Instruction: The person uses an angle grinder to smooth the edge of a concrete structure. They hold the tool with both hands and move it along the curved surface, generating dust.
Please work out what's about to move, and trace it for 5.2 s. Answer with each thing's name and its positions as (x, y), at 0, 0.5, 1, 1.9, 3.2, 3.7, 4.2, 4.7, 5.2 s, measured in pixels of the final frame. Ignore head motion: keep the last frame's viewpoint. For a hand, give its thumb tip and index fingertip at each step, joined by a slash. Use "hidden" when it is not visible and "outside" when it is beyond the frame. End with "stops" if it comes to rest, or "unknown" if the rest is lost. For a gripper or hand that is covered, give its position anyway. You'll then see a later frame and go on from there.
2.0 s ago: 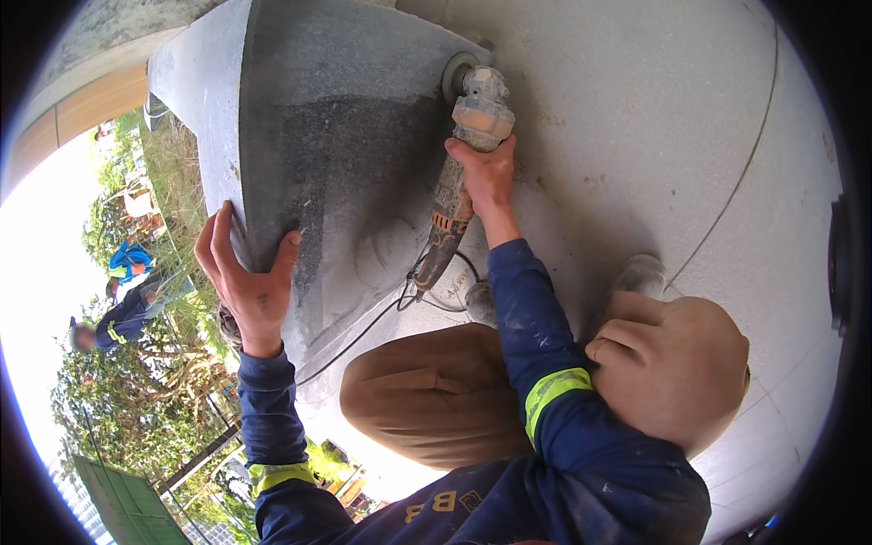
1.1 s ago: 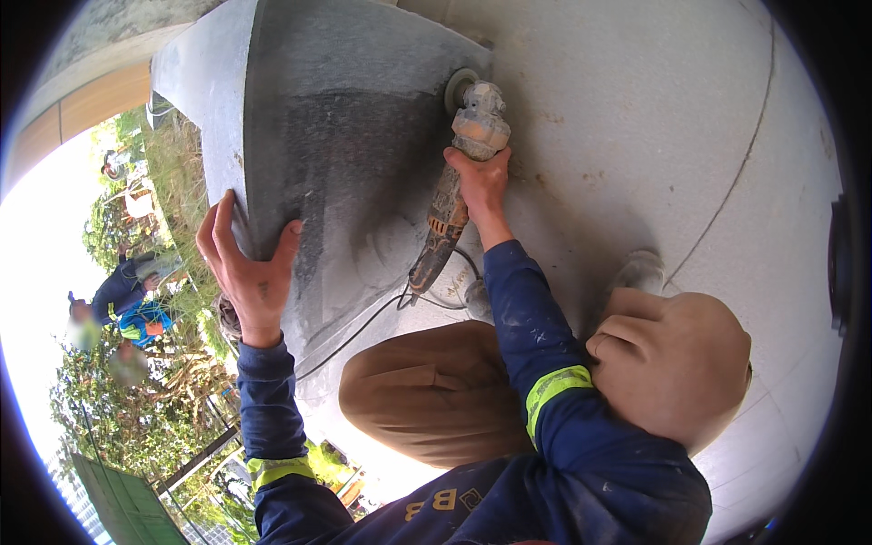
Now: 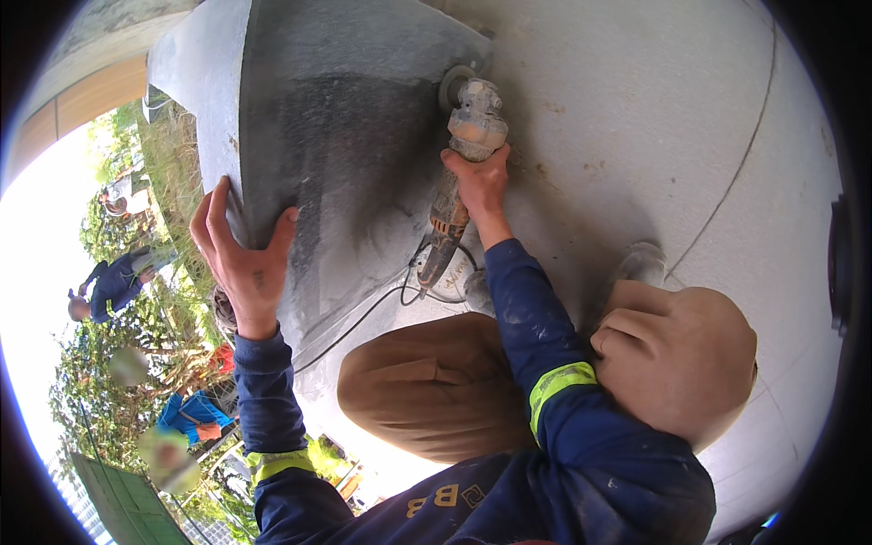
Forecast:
dusty orange angle grinder: (459, 177) (458, 177) (476, 189) (479, 171) (473, 166) (475, 167) (479, 165) (474, 168) (472, 169)
right hand: (444, 149)/(485, 140) (445, 153)/(478, 136) (483, 163)/(472, 157) (470, 140)/(481, 132) (465, 135)/(476, 125) (466, 138)/(480, 124) (471, 136)/(483, 126) (465, 139)/(478, 125) (461, 139)/(476, 123)

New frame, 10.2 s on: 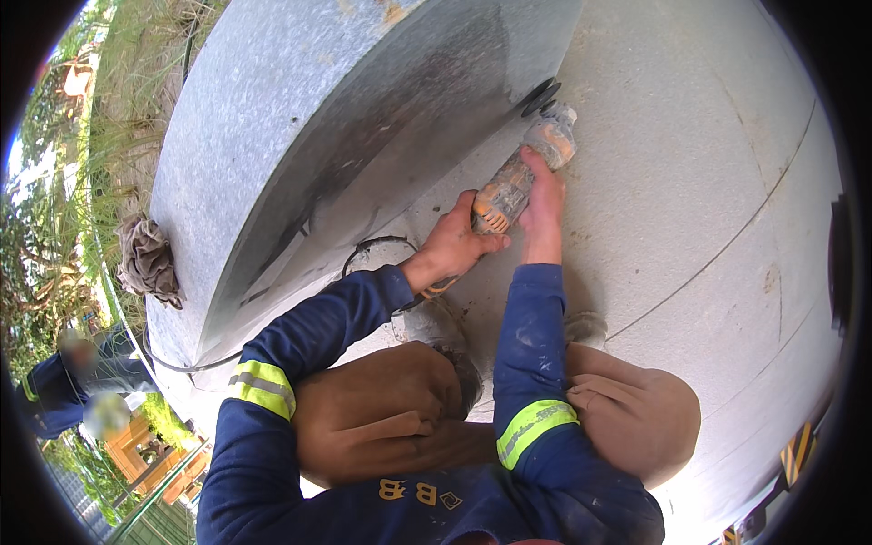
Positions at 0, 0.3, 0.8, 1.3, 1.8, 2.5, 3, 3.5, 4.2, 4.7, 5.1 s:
dusty orange angle grinder: (515, 178) (515, 181) (514, 180) (513, 183) (511, 180) (507, 182) (508, 196) (504, 184) (492, 184) (485, 181) (495, 169)
left hand: (509, 241)/(480, 197) (506, 248)/(478, 197) (508, 238)/(484, 196) (504, 249)/(481, 198) (506, 238)/(485, 198) (496, 249)/(475, 201) (503, 254)/(480, 209) (501, 245)/(473, 200) (483, 251)/(463, 208) (475, 245)/(457, 208) (488, 231)/(468, 195)
right hand: (527, 148)/(528, 144) (526, 147)/(532, 137) (525, 150)/(530, 143) (526, 146)/(534, 135) (525, 146)/(526, 143) (516, 146)/(526, 143) (520, 165)/(524, 158) (515, 149)/(519, 147) (500, 148)/(514, 156) (492, 149)/(510, 160) (500, 142)/(518, 151)

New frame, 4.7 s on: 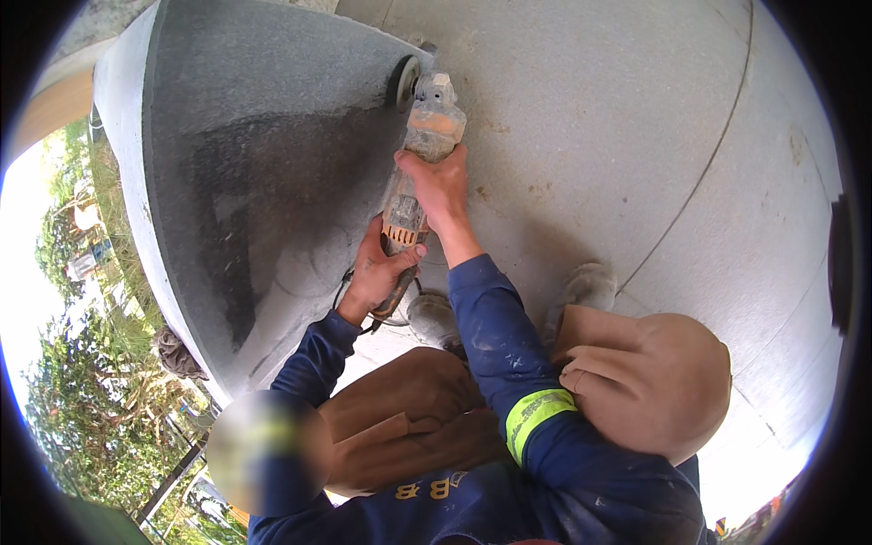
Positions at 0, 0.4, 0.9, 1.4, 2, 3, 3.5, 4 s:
dusty orange angle grinder: (413, 184) (420, 167) (437, 195) (429, 168) (429, 170) (440, 182) (438, 181) (419, 191)
left hand: (423, 248)/(403, 218) (431, 230)/(410, 201) (445, 257)/(417, 214) (439, 227)/(417, 196) (443, 230)/(419, 198) (451, 242)/(423, 207) (448, 240)/(421, 206) (435, 257)/(403, 212)
right hand: (400, 153)/(436, 149) (411, 140)/(443, 134) (426, 163)/(452, 150) (418, 136)/(446, 126) (418, 139)/(445, 130) (434, 151)/(445, 140) (431, 147)/(444, 136) (407, 155)/(433, 139)

